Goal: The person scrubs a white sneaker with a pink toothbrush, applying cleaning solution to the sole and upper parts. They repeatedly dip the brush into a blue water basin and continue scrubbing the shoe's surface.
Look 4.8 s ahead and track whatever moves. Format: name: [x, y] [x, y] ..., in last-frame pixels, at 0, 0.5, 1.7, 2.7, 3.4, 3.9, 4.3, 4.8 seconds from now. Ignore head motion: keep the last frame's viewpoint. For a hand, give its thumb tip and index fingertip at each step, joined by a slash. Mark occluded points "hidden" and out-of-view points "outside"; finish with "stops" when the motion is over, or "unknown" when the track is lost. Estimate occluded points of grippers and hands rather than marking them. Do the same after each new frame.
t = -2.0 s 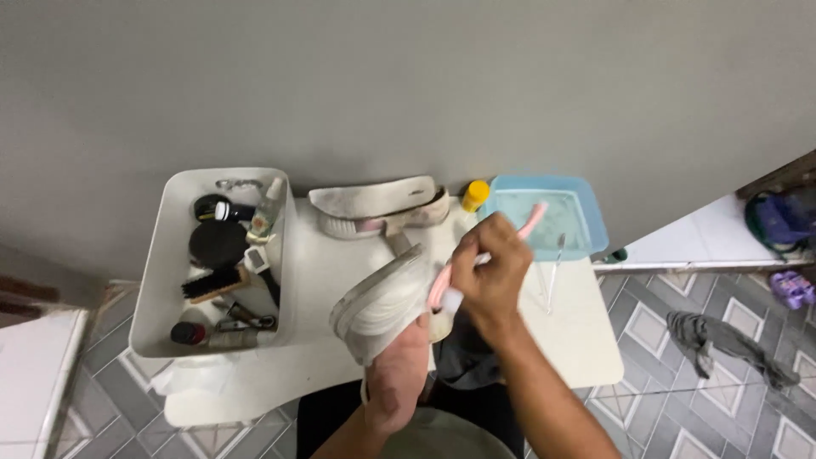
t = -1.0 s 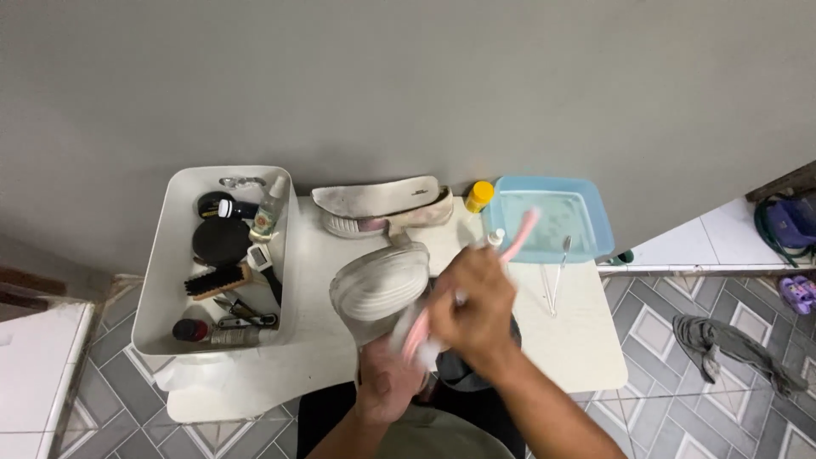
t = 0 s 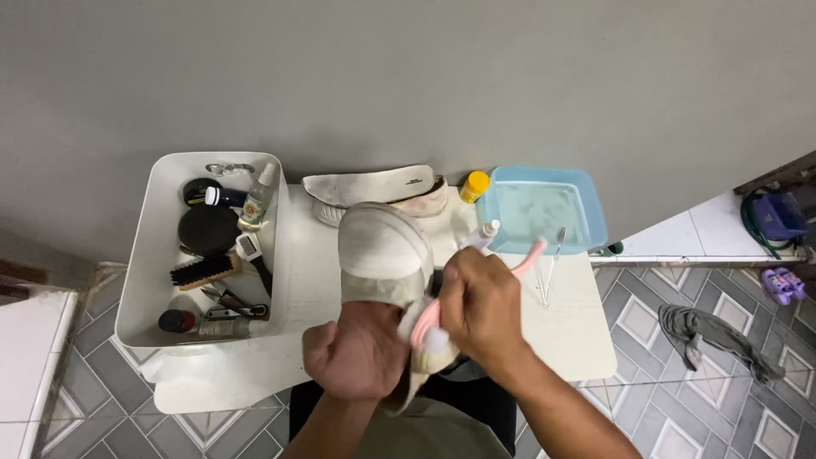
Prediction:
white sneaker with pastel patches and strap: [389, 280] [412, 283] [400, 283] [399, 281] [405, 294] [383, 292] [392, 293] [391, 290]
pink long-handled brush: [472, 291] [510, 257] [486, 276] [495, 253] [597, 206] [576, 197] [570, 197] [570, 199]
left hand: [337, 325]/[377, 287] [365, 335]/[380, 315] [362, 349]/[384, 306] [365, 343]/[384, 311] [371, 351]/[370, 349] [349, 347]/[356, 348] [358, 345]/[364, 349] [357, 346]/[362, 347]
right hand: [457, 269]/[460, 294] [493, 234]/[500, 269] [481, 248]/[483, 280] [470, 244]/[465, 270] [557, 169]/[562, 189] [506, 183]/[539, 199] [533, 193]/[532, 194] [526, 193]/[531, 196]

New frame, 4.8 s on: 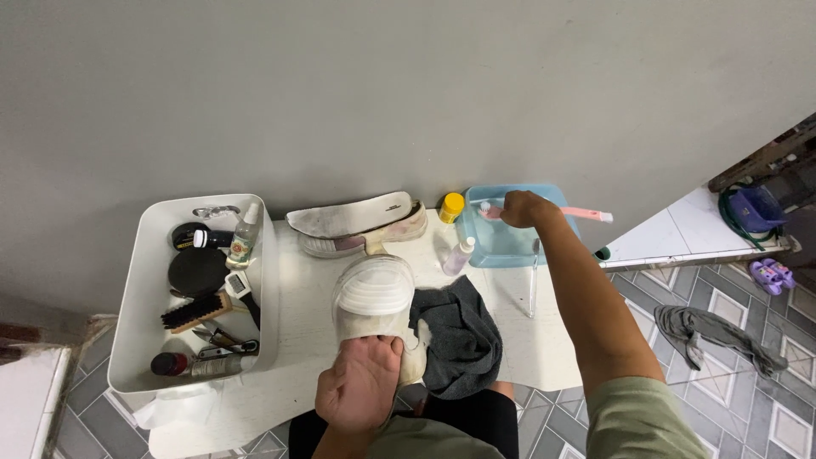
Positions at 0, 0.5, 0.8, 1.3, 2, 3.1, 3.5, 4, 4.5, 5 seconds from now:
white sneaker with pastel patches and strap: [376, 312] [370, 311] [378, 310] [386, 313] [412, 297] [402, 295] [394, 297] [381, 299] [371, 304] [371, 304]
pink long-handled brush: [543, 212] [597, 234] [605, 274] [552, 271] [482, 302] [482, 294] [478, 287] [465, 288] [464, 287] [464, 295]
left hand: [347, 370]/[352, 371] [349, 365]/[352, 370] [353, 367]/[369, 335] [356, 357]/[366, 293] [353, 337]/[404, 336] [359, 340]/[389, 319] [359, 353]/[372, 344] [357, 355]/[369, 324] [361, 366]/[364, 354] [373, 364]/[375, 341]
right hand: [501, 210]/[507, 212] [575, 213]/[571, 211] [579, 247]/[582, 248] [541, 256]/[526, 251] [455, 314]/[458, 313] [445, 297]/[452, 296] [439, 302]/[457, 294] [431, 305]/[437, 297] stops

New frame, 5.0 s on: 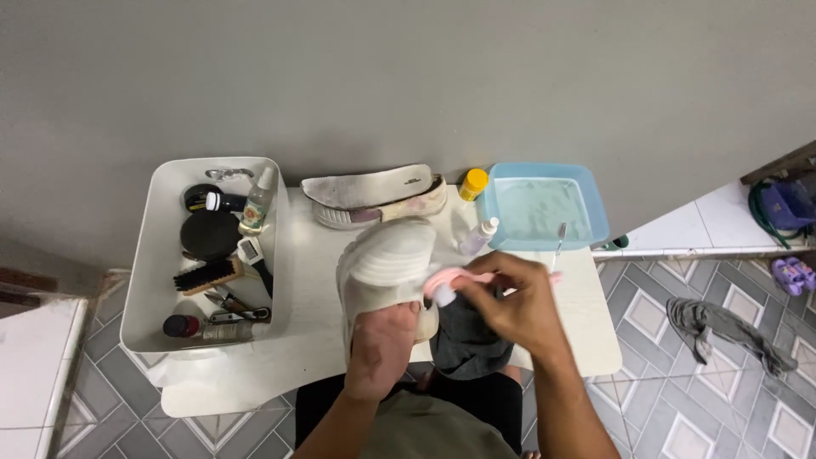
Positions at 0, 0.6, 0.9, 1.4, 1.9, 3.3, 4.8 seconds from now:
pink long-handled brush: [487, 278] [489, 285] [484, 293] [483, 315] [485, 317] [478, 316] [528, 296]
left hand: [386, 342]/[390, 319] [423, 343]/[427, 306] [436, 337]/[440, 297] [437, 330]/[456, 308] [435, 329]/[453, 308] [433, 335]/[448, 317] [436, 335]/[446, 318]
right hand: [448, 286]/[456, 283] [450, 288]/[464, 286] [443, 295]/[457, 297] [433, 312]/[452, 312] [442, 309]/[455, 310] [434, 310]/[447, 308] [449, 299]/[465, 301]

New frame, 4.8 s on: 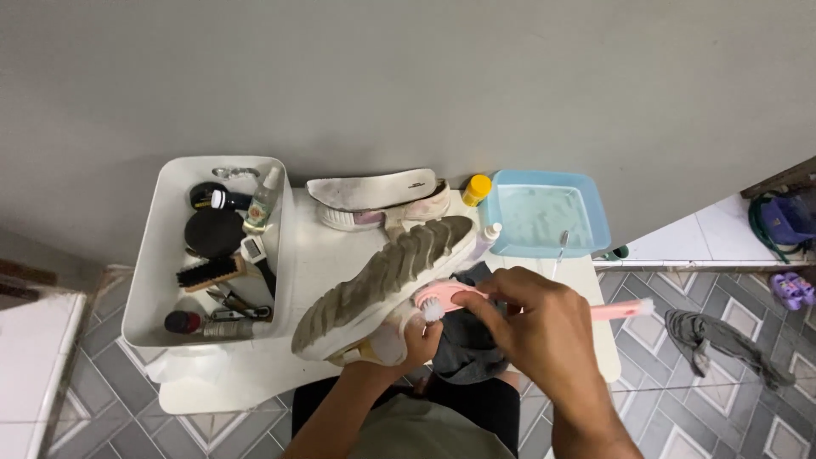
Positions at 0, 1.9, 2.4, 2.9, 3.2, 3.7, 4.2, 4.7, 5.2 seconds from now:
white sneaker with pastel patches and strap: [385, 291] [403, 287] [394, 277] [383, 278] [395, 290] stops
pink long-handled brush: [529, 303] [486, 288] [468, 289] [467, 290] [485, 284] [492, 278] [494, 276] [484, 282] [482, 288]
left hand: [436, 341]/[446, 324] [399, 335]/[425, 311] [361, 355]/[399, 300] [313, 369]/[391, 329] [319, 365]/[386, 321] [292, 354]/[371, 327] [292, 347]/[372, 292] [302, 346]/[383, 315] [299, 345]/[385, 310]
right hand: [451, 304]/[467, 307] [449, 296]/[462, 287] [430, 297]/[442, 289] [437, 297]/[450, 287] [447, 295]/[449, 294] [451, 295]/[454, 294] [451, 295]/[459, 291] [441, 305]/[454, 290] [443, 304]/[456, 293]

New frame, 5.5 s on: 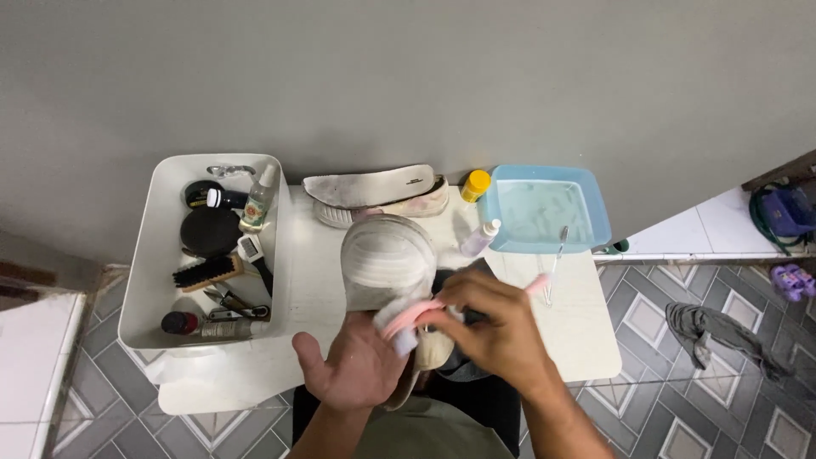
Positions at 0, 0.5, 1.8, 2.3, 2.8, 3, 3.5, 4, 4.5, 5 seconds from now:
white sneaker with pastel patches and strap: [389, 283] [385, 285] [379, 297] [386, 291] [418, 295] [422, 300] [414, 298] [413, 298] [412, 307] [418, 316]
pink long-handled brush: [459, 305] [453, 303] [569, 229] [546, 260] [507, 304] [496, 297] [482, 295] [567, 274] [578, 248] [487, 312]
left hand: [297, 343]/[373, 309] [301, 343]/[379, 311] [320, 352]/[368, 337] [330, 341]/[369, 314] [347, 277]/[405, 247] [371, 262]/[418, 249] [454, 288]/[443, 273] [435, 295]/[422, 284] [406, 306]/[412, 281] [418, 306]/[426, 297]
right hand: [431, 314]/[448, 303] [428, 313]/[435, 300] [551, 215]/[560, 206] [536, 254]/[538, 238] [494, 295]/[491, 278] [480, 291]/[476, 278] [468, 291]/[467, 281] [558, 273]/[558, 266] [569, 238]/[571, 222] [465, 306]/[461, 296]

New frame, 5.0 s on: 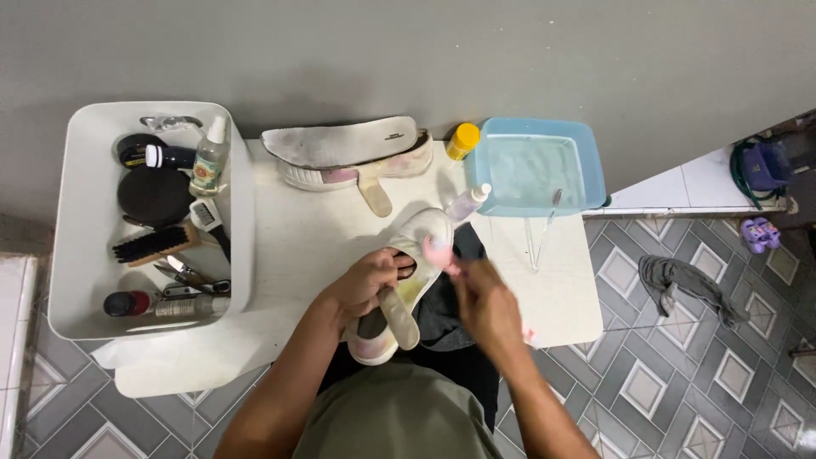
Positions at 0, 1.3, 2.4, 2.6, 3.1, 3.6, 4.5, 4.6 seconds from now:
white sneaker with pastel patches and strap: [400, 286] [391, 283] [389, 280] stops
pink long-handled brush: [474, 287] [478, 297] [447, 322] [435, 328] [458, 287] [459, 277] [464, 272] [450, 293]
left hand: [400, 276]/[409, 264] [355, 224]/[381, 252] [372, 255]/[383, 249] [365, 236]/[395, 240] [363, 236]/[386, 241] [361, 238]/[382, 241] [359, 240]/[364, 250] [365, 239]/[379, 244]
right hand: [451, 280]/[448, 270] [435, 291]/[430, 284] [413, 314]/[410, 311] [420, 313]/[423, 324] [420, 287]/[417, 283] [416, 283]/[425, 284] [429, 266]/[426, 265] [421, 281]/[416, 278]

